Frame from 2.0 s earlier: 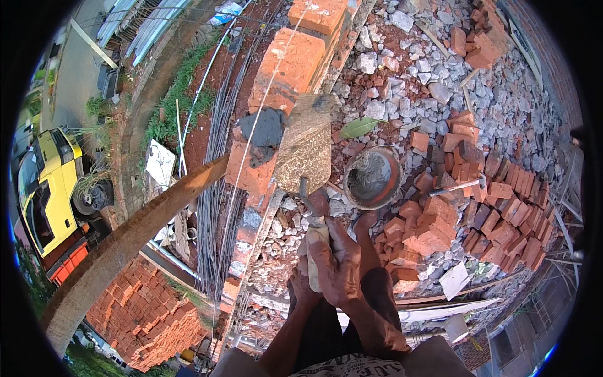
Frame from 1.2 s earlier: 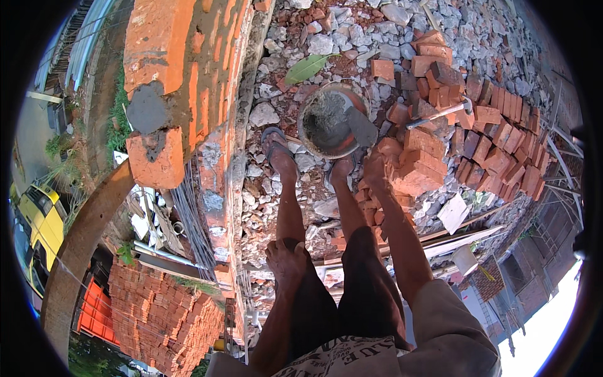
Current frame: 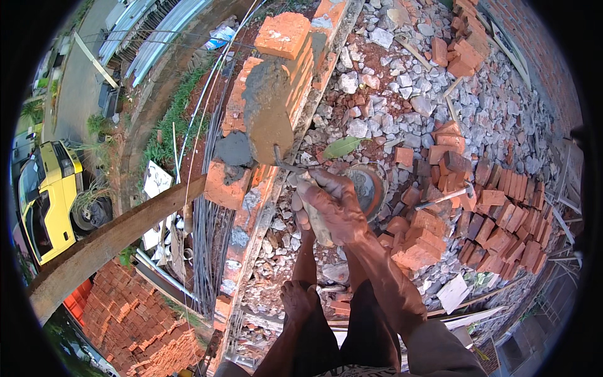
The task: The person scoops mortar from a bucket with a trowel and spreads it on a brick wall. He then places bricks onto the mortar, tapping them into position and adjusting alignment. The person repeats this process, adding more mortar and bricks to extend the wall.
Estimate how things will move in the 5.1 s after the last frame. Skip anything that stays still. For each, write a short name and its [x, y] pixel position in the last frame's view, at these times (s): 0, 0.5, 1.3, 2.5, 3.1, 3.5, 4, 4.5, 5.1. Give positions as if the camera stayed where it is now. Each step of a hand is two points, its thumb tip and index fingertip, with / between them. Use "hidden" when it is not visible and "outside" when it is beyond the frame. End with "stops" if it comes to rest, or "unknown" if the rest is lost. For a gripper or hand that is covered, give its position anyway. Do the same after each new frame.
metal trowel with wooden handle: [274, 141] [298, 114] [305, 48] [320, 63] [302, 51] [315, 39] [294, 70] [277, 142] [297, 123]
right hand: [303, 188]/[297, 185] [339, 168]/[337, 137] [349, 100]/[344, 68] [340, 128]/[349, 99] [349, 106]/[340, 73] [355, 102]/[351, 70] [335, 108]/[342, 88] [323, 162]/[328, 149] [316, 152]/[314, 153]

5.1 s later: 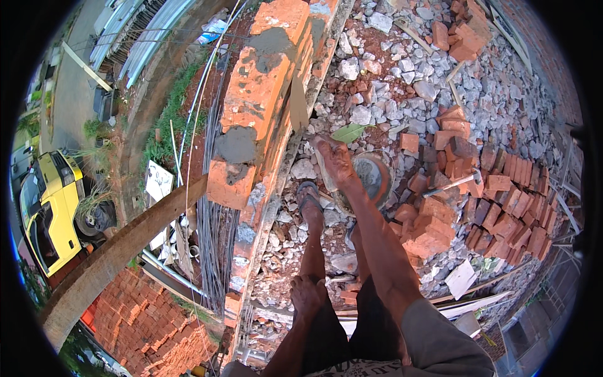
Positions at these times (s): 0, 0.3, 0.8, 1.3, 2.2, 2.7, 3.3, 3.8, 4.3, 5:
metal trowel with wooden handle: [300, 113] [353, 197] [361, 193] [367, 193] [358, 200] [290, 75] [256, 117] outside outside [294, 10]
right hand: [321, 142]/[319, 143] [358, 223]/[366, 209] [372, 200]/[376, 189] [371, 202]/[373, 198] [358, 225]/[360, 222] [301, 137]/[300, 137] [295, 161]/[274, 166] [355, 44]/[359, 20] [375, 12]/[381, 18] [373, 55]/[370, 38]

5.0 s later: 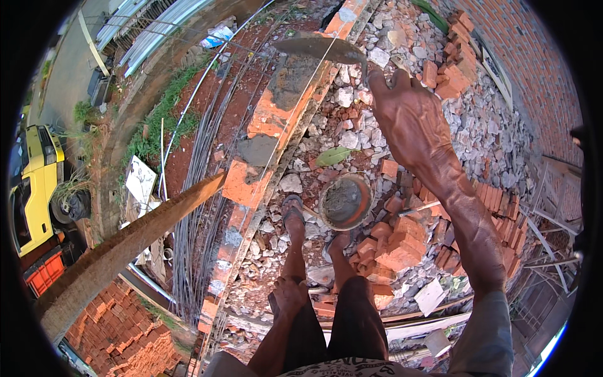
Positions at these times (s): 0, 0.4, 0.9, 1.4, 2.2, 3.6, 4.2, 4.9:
metal trowel with wooden handle: [334, 51] [312, 39] [329, 48] [323, 59] [364, 198] [341, 218] [333, 216] [303, 192]
right hand: [384, 98]/[385, 86] [350, 45]/[344, 34] [396, 81]/[384, 57] [391, 83]/[380, 61] [373, 220]/[376, 217] [349, 230]/[351, 223] [329, 225]/[331, 228] [314, 238]/[311, 235]

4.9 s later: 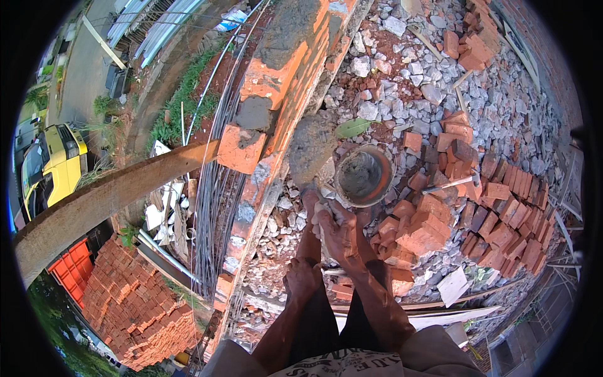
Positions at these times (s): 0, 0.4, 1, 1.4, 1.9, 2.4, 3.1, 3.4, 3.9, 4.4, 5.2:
metal trowel with wooden handle: [309, 160] [240, 137] [378, 180] [357, 188] [354, 194] [356, 189] [236, 196] [340, 188] [356, 190] [342, 195] [302, 198]
right hand: [321, 211]/[319, 207] [269, 161]/[248, 177] [380, 198]/[386, 192] [370, 200]/[375, 194] [355, 206]/[357, 204] [364, 217]/[368, 213] [286, 213]/[259, 233] [358, 224]/[361, 213] [359, 205]/[362, 204] [371, 226]/[366, 215] [338, 238]/[340, 219]

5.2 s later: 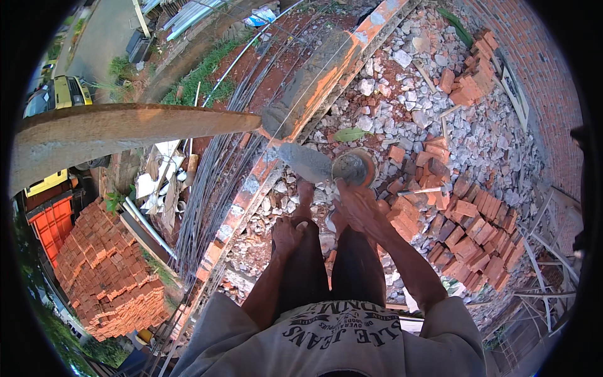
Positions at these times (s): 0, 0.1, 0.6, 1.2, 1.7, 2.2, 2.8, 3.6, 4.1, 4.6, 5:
metal trowel with wooden handle: [315, 167] [318, 157] [315, 119] [321, 94] [273, 122] [302, 100] [329, 99] [318, 120] [332, 108] [353, 69] [309, 124]
left hand: [305, 225]/[289, 221] [297, 227]/[283, 224] [268, 248]/[261, 254] [260, 243]/[256, 253] [254, 244]/[247, 254] [250, 246]/[248, 248] [253, 241]/[248, 252] [251, 233]/[244, 242] [248, 232]/[247, 238] [237, 243]/[239, 241] [242, 243]/[241, 247]
right hand: [335, 198]/[337, 186] [340, 190]/[342, 177] [332, 147]/[332, 134] [338, 113]/[345, 113] [294, 121]/[292, 131] [314, 105]/[310, 113] [343, 133]/[354, 121] [309, 134]/[315, 139] [333, 133]/[344, 130] [351, 82]/[355, 89] [299, 147]/[311, 145]

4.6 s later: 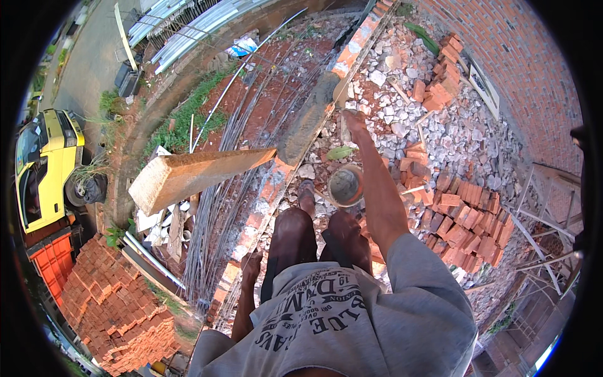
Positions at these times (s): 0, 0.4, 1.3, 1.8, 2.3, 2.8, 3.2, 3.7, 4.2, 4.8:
metal trowel with wooden handle: [340, 100] [307, 149] [317, 133] [311, 156] [330, 122] [356, 85] [325, 93] [333, 93] [331, 100] [301, 170]
left hand: [260, 257]/[261, 255] [265, 256]/[263, 260] [266, 252]/[263, 258] [263, 251]/[259, 260] [267, 247]/[264, 257] [267, 252]/[265, 258] [265, 248]/[262, 258] [267, 247]/[263, 256] [269, 248]/[266, 256] [274, 246]/[273, 251]
right hand: [340, 111]/[343, 116] [301, 169]/[310, 167] [324, 148]/[322, 151] [304, 181]/[311, 173] [329, 145]/[330, 146] [339, 102]/[345, 100] [332, 100]/[323, 104] [342, 100]/[335, 103] [339, 115]/[344, 115] [311, 176]/[322, 175]

